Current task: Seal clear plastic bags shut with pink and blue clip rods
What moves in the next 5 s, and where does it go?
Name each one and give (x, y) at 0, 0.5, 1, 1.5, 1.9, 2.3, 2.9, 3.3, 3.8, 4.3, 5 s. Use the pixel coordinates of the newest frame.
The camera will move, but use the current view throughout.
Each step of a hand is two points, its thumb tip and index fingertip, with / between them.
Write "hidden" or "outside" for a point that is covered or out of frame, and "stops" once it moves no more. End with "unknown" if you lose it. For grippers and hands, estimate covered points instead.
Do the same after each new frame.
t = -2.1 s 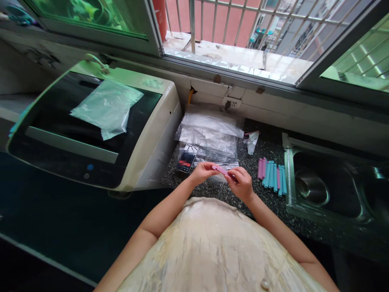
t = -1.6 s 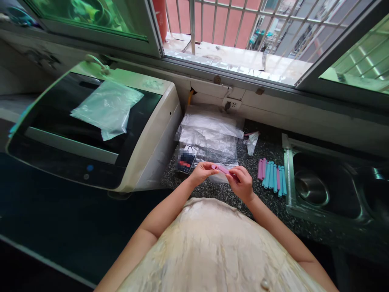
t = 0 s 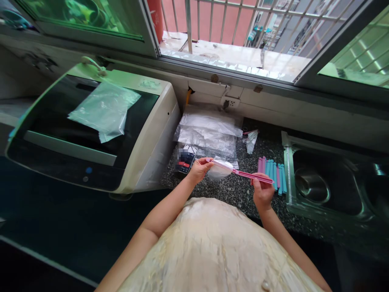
pink sealing clip: (238, 173) (239, 175) (240, 178) (239, 180) (240, 180) (240, 180) (246, 174) (242, 179) (239, 180) (236, 176) (232, 174)
clear plastic bag: (219, 170) (220, 171) (220, 174) (219, 174) (220, 174) (220, 173) (211, 176) (213, 176) (213, 178) (211, 178) (208, 177)
left hand: (213, 164)/(211, 161) (214, 165)/(212, 162) (216, 167)/(214, 164) (215, 166)/(215, 161) (216, 166)/(217, 168) (217, 165)/(216, 169) (211, 162)/(208, 170) (211, 157)/(211, 166) (214, 155)/(214, 166) (212, 153)/(211, 165) (211, 152)/(209, 164)
right hand: (254, 177)/(253, 175) (250, 178)/(250, 175) (235, 178)/(236, 176) (234, 180)/(234, 178) (234, 179)/(233, 179) (234, 179)/(234, 178) (242, 174)/(243, 172) (238, 179)/(239, 177) (237, 180)/(237, 179) (233, 178)/(234, 175) (243, 177)/(243, 174)

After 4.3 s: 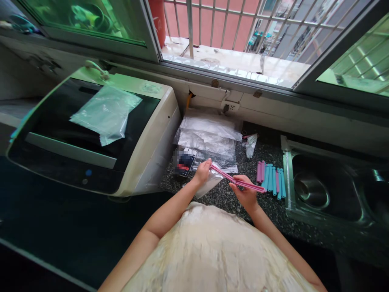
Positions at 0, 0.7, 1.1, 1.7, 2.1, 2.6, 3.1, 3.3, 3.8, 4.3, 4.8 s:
pink sealing clip: (235, 181) (231, 178) (223, 174) (220, 171) (223, 172) (222, 173) (221, 178) (222, 181) stops
left hand: (211, 158)/(210, 169) (210, 156)/(208, 167) (213, 157)/(210, 168) (217, 160)/(214, 170) (219, 160)/(215, 171) (219, 161)/(214, 170) (221, 164)/(215, 172) (223, 168)/(216, 172) stops
right hand: (232, 183)/(233, 179) (241, 182)/(242, 179) (232, 177)/(230, 174) (224, 176)/(221, 174) (226, 176)/(224, 175) (224, 177)/(223, 176) (220, 180)/(220, 181) (220, 180)/(220, 182) stops

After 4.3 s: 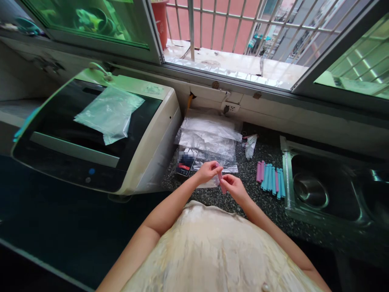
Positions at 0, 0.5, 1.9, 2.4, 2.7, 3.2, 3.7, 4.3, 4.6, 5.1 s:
pink sealing clip: (221, 180) (221, 181) (222, 178) (221, 174) (224, 175) (238, 178) (258, 180) (269, 181) (272, 178) (273, 175)
clear plastic bag: (211, 181) (211, 182) (211, 180) (210, 181) (212, 183) (224, 184) (244, 185) (251, 186) stops
left hand: (224, 167)/(217, 172) (223, 168)/(218, 172) (222, 166)/(217, 171) (221, 164)/(217, 170) (223, 166)/(220, 171) (236, 170)/(232, 175) (258, 173)/(252, 178) (266, 175)/(261, 179) (266, 176)/(261, 179) (259, 175)/(257, 178)
right hand: (220, 180)/(219, 182) (220, 180)/(220, 183) (220, 177)/(220, 181) (220, 179)/(220, 178) (224, 181)/(223, 181) (237, 183)/(235, 184) (256, 184)/(253, 186) (266, 184)/(264, 186) (270, 183)/(269, 184) (272, 181)/(272, 182)

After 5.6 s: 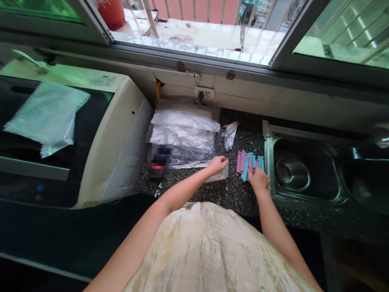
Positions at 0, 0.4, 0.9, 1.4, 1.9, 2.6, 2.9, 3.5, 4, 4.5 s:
clear plastic bag: (219, 173) (207, 172) (190, 176) (188, 171) (180, 163) (179, 135) (179, 123) (185, 120) stops
left hand: (227, 161)/(226, 166) (216, 158)/(212, 164) (201, 161)/(200, 166) (197, 163)/(199, 166) (191, 155)/(191, 157) (179, 145)/(179, 140) (168, 127)/(167, 127) (173, 117)/(171, 117) (172, 118)/(170, 119) (185, 112)/(186, 112)
right hand: (249, 169)/(253, 167) (232, 163)/(232, 165) (208, 162)/(208, 160) (200, 162)/(200, 153) (197, 154)/(201, 154) (196, 132)/(201, 134) (201, 121)/(205, 123) (204, 121)/(205, 123) (206, 124)/(206, 125) (228, 118)/(228, 119)

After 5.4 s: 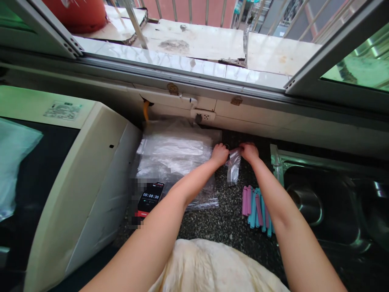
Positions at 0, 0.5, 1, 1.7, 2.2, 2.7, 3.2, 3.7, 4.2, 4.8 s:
pink sealing clip: (235, 150) (237, 148) (227, 177) (199, 227) (200, 241) (194, 248) (193, 249) (194, 243) stops
clear plastic bag: (233, 166) (233, 166) (226, 188) (193, 247) (192, 252) (186, 257) (186, 263) (186, 262) (184, 262) (182, 267)
left hand: (227, 153)/(226, 154) (227, 148)/(226, 150) (213, 180)/(210, 179) (177, 237)/(181, 230) (176, 250)/(182, 244) (170, 261)/(176, 255) (170, 264)/(176, 263) (166, 249)/(174, 241) (171, 246)/(173, 252) (173, 246)/(172, 252)
right hand: (242, 149)/(238, 146) (246, 150)/(242, 146) (241, 185)/(235, 180) (213, 248)/(208, 239) (211, 263)/(209, 254) (200, 267)/(198, 259) (202, 271)/(199, 265) (204, 270)/(200, 264) (199, 265)/(196, 259) (196, 267)/(193, 256)

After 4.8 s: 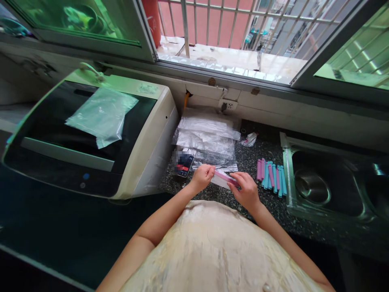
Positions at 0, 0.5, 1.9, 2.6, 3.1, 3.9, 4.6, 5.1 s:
left hand: (215, 166)/(211, 177) (216, 166)/(212, 177) (218, 166)/(213, 177) (219, 164)/(215, 175) (219, 163)/(215, 175) (216, 166)/(218, 172) (224, 177)/(222, 175) (222, 176)/(221, 173)
right hand: (230, 182)/(228, 176) (226, 182)/(224, 181) (227, 183)/(227, 184) (227, 181)/(227, 183) (227, 181)/(227, 182) (228, 180)/(229, 182) stops

